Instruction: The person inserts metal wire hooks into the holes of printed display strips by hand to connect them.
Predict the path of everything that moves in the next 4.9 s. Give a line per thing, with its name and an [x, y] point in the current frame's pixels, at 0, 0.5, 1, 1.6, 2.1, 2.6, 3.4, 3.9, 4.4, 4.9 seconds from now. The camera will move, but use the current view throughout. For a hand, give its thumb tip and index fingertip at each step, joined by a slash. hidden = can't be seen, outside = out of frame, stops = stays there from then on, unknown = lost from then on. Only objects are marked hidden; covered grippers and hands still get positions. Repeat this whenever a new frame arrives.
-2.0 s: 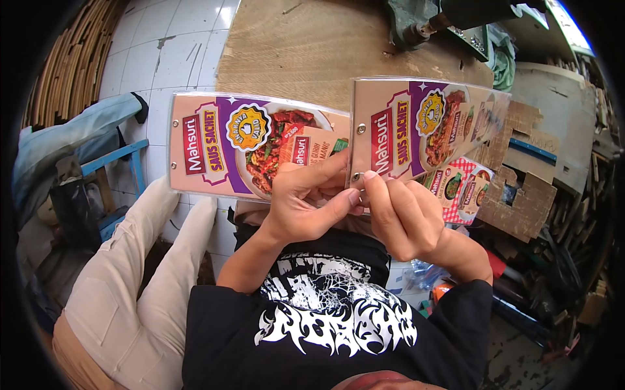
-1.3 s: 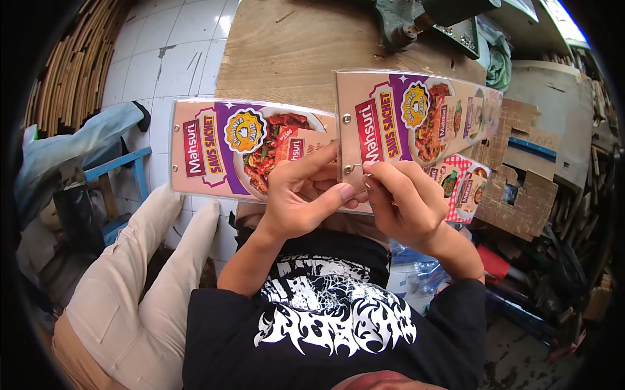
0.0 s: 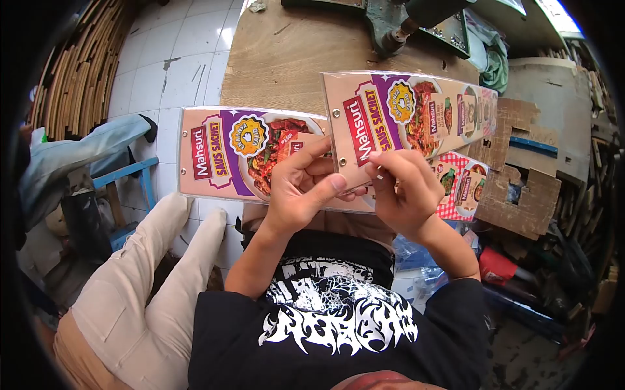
metal wire hook: [377, 169] [403, 150] [402, 143] [387, 120] [412, 126] [386, 134] [337, 156] stops
left hand: [338, 174]/[344, 135] [326, 158]/[336, 157] [318, 154]/[331, 145] [275, 109]/[269, 88] [325, 148]/[307, 89] [338, 155]/[335, 122] [334, 163]/[334, 126] stops
right hand: [372, 168]/[374, 155] [383, 159]/[391, 144] [383, 152]/[386, 139] [374, 133]/[371, 119] [396, 137]/[394, 120] [371, 144]/[375, 126] [347, 163]/[348, 147] [344, 170]/[345, 157] [348, 169]/[348, 153] [343, 164]/[345, 153]

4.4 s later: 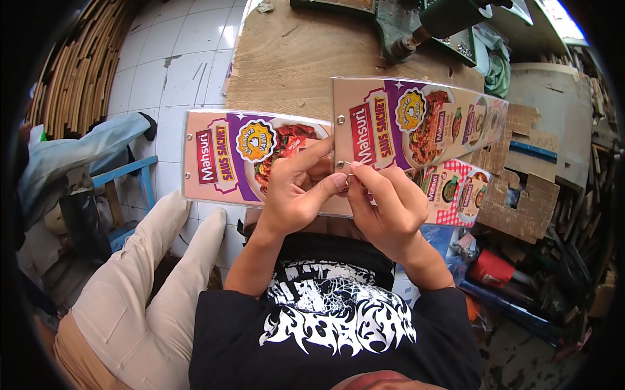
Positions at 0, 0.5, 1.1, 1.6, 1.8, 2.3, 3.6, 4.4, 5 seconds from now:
metal wire hook: [349, 170] [349, 168] [354, 170] [349, 169] [347, 169] [355, 168] [353, 174] [352, 158] [354, 155]
right hand: [358, 178]/[358, 164] [352, 174]/[356, 163] [355, 175]/[360, 163] [357, 176]/[359, 161] [359, 176]/[357, 161] [354, 178]/[357, 164] [355, 182]/[357, 166] [367, 174]/[358, 156] [367, 165]/[361, 147]

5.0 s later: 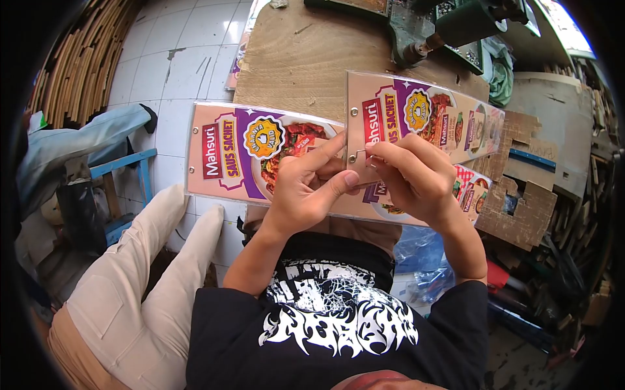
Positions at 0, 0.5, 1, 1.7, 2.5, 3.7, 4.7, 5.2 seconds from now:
printed Mahsuri display strip: [440, 125] [441, 125] [445, 132] [447, 127] [448, 133] [445, 130] [446, 132] [449, 135]
metal wire hook: [366, 157] [363, 160] [356, 169] [385, 157] [371, 166] [382, 168] [367, 169] [358, 174]
left hand: [350, 175]/[348, 128] [356, 178]/[350, 129] [350, 179]/[351, 137] [353, 181]/[353, 136] [352, 183]/[353, 138] [358, 182]/[354, 136] [356, 184]/[354, 138] [351, 180]/[350, 141]
right hand: [377, 167]/[374, 149] [369, 172]/[371, 157] [373, 183]/[370, 166] [391, 161]/[387, 152] [377, 177]/[379, 163] [378, 170]/[383, 161] [374, 174]/[376, 167] [372, 178]/[367, 168]

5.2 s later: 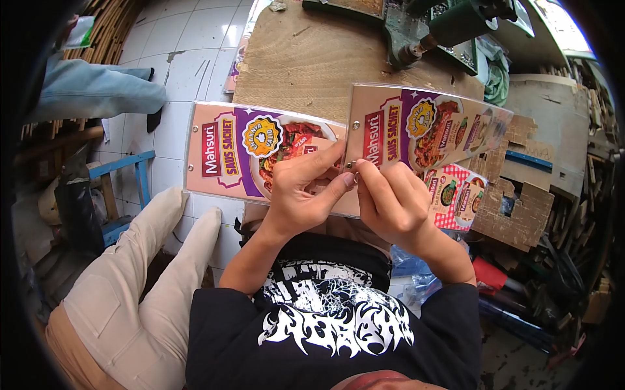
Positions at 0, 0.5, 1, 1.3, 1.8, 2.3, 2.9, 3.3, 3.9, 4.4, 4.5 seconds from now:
printed Mahsuri display strip: [443, 133] [444, 132] [441, 128] [439, 127] [440, 128] [439, 128] [439, 127] [442, 130] [420, 123] [395, 114] [395, 119]
metal wire hook: [354, 171] [356, 169] [383, 165] [382, 162] [369, 159] [363, 162] [369, 161] [415, 171] hidden hidden hidden
left hand: [348, 177]/[347, 139] [347, 177]/[347, 138] [353, 177]/[346, 133] [352, 174]/[344, 132] [350, 173]/[343, 130] [351, 174]/[345, 129] [349, 172]/[343, 128] [347, 169]/[338, 126] [290, 166]/[281, 113] [191, 138]/[191, 93] [188, 142]/[191, 96]
right hand: [369, 175]/[364, 165] [369, 175]/[367, 162] [373, 168]/[382, 153] [375, 166]/[382, 153] [368, 166]/[375, 152] [366, 169]/[372, 157] [370, 166]/[374, 154] [410, 171]/[424, 164] [511, 194]/[514, 188] [513, 189]/[513, 185] [513, 187]/[512, 183]

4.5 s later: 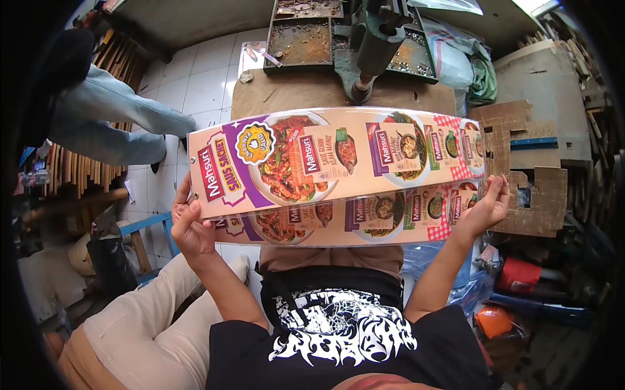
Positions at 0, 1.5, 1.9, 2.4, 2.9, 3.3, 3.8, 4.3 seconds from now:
printed Mahsuri display strip: [347, 156] [428, 260] [410, 242] [343, 166] [333, 138] [334, 138] stops
left hand: [196, 205]/[193, 169] [289, 265]/[305, 221] [269, 249]/[275, 199] [192, 173]/[188, 149] [186, 143]/[192, 126] [198, 146]/[199, 130] [202, 161]/[204, 159] [198, 160]/[209, 162]
right hand: [499, 180]/[499, 175] [527, 249]/[523, 250] [523, 239]/[519, 239] [498, 188]/[499, 185] [493, 157]/[492, 155] [485, 159]/[484, 155] [480, 167]/[478, 162] [490, 169]/[489, 163]

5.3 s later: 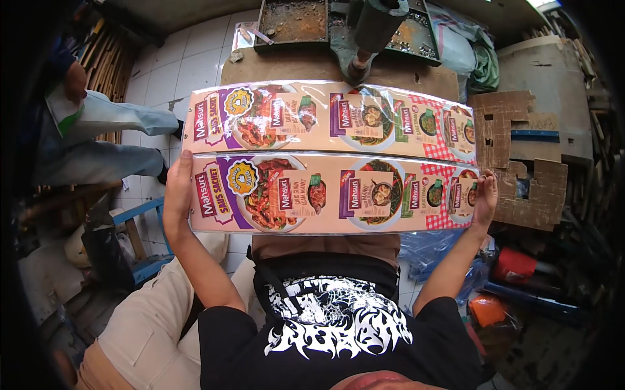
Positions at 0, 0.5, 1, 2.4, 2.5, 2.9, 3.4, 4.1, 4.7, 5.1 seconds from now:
left hand: [185, 149]/[201, 153] [187, 155]/[203, 162] [185, 152]/[200, 159] [181, 149]/[196, 149] [180, 149]/[196, 149] [257, 166]/[246, 149] [296, 154]/[293, 150] [265, 71]/[271, 51] [193, 181]/[181, 177] [184, 178]/[176, 173]

